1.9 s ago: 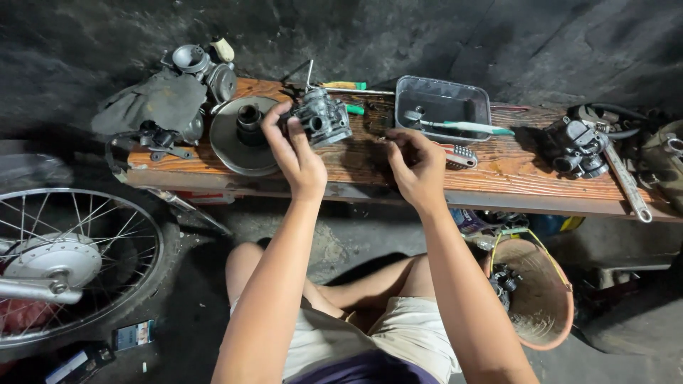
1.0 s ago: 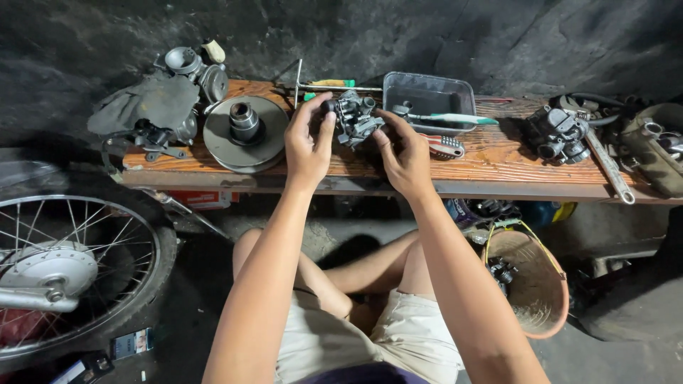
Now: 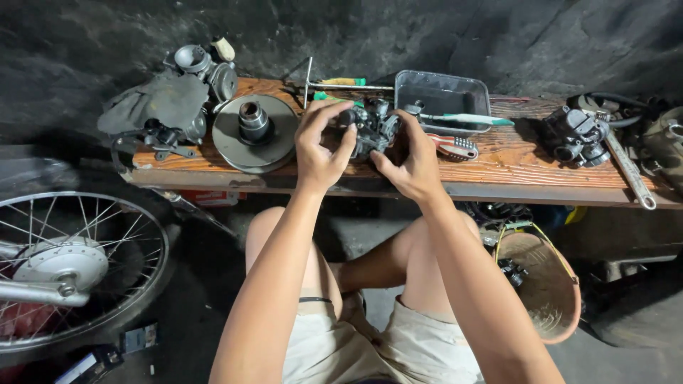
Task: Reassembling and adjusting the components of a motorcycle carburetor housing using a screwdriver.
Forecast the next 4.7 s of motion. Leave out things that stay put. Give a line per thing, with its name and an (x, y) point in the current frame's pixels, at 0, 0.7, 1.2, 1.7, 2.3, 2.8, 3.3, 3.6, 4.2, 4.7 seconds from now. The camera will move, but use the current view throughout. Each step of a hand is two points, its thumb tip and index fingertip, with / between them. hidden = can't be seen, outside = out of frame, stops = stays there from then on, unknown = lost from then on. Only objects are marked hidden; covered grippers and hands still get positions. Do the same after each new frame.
small silver carburetor: (370, 129) (366, 129) (366, 128) (367, 131) (368, 158) (373, 125) (370, 124) (375, 129) (352, 103) (357, 107)
screwdriver with stars-and-stripes handle: (448, 145) (448, 145) (448, 145) (448, 145) (448, 145) (448, 145) (448, 145) (448, 145) (444, 127) (443, 136)
left hand: (354, 123)/(351, 102) (386, 158)/(359, 101) (376, 147)/(373, 101) (373, 157)/(366, 89) (382, 181)/(373, 128) (391, 148)/(372, 91) (395, 146)/(366, 89) (397, 152)/(375, 93) (378, 128)/(346, 78) (379, 132)/(352, 81)
right hand: (373, 153)/(392, 112) (389, 142)/(392, 101) (395, 131)/(399, 104) (395, 132)/(396, 107) (399, 160)/(402, 129) (405, 125)/(400, 109) (397, 119)/(415, 109) (407, 113)/(420, 106) (443, 145)/(460, 126) (445, 152)/(463, 130)

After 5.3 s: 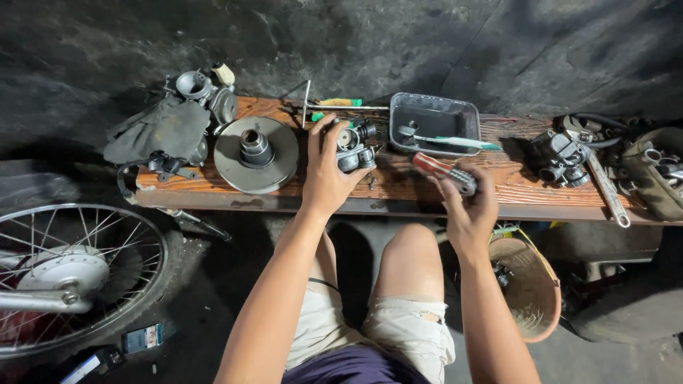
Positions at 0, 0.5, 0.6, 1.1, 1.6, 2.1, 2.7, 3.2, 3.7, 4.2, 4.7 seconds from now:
screwdriver with stars-and-stripes handle: (441, 173) (417, 183) (416, 184) (404, 189) (404, 188) (401, 184) (399, 191) (401, 189) (402, 178) stops
left hand: (373, 166)/(349, 122) (367, 171)/(355, 127) stops
right hand: (446, 183)/(464, 167) (424, 192)/(445, 179) (422, 190)/(445, 177) (407, 194)/(426, 183) (406, 192)/(428, 184) (403, 185)/(418, 174) (402, 200)/(415, 164) (407, 186)/(426, 167) (408, 188)/(405, 160) (418, 180)/(413, 162) (400, 175)/(406, 166)

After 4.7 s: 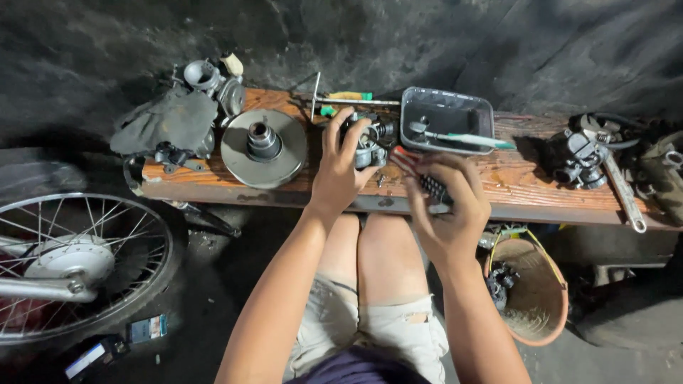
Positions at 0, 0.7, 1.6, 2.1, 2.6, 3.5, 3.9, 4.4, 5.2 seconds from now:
screwdriver with stars-and-stripes handle: (419, 174) (460, 179) stops
left hand: (381, 163)/(370, 122) (378, 165)/(366, 123) (373, 166)/(369, 121) (369, 171)/(371, 123) stops
right hand: (411, 173)/(418, 165) (462, 184)/(476, 172) (398, 159)/(400, 151) (374, 140)/(374, 140) (370, 136)/(372, 136) (376, 139)/(377, 136) (371, 144)/(373, 143) stops

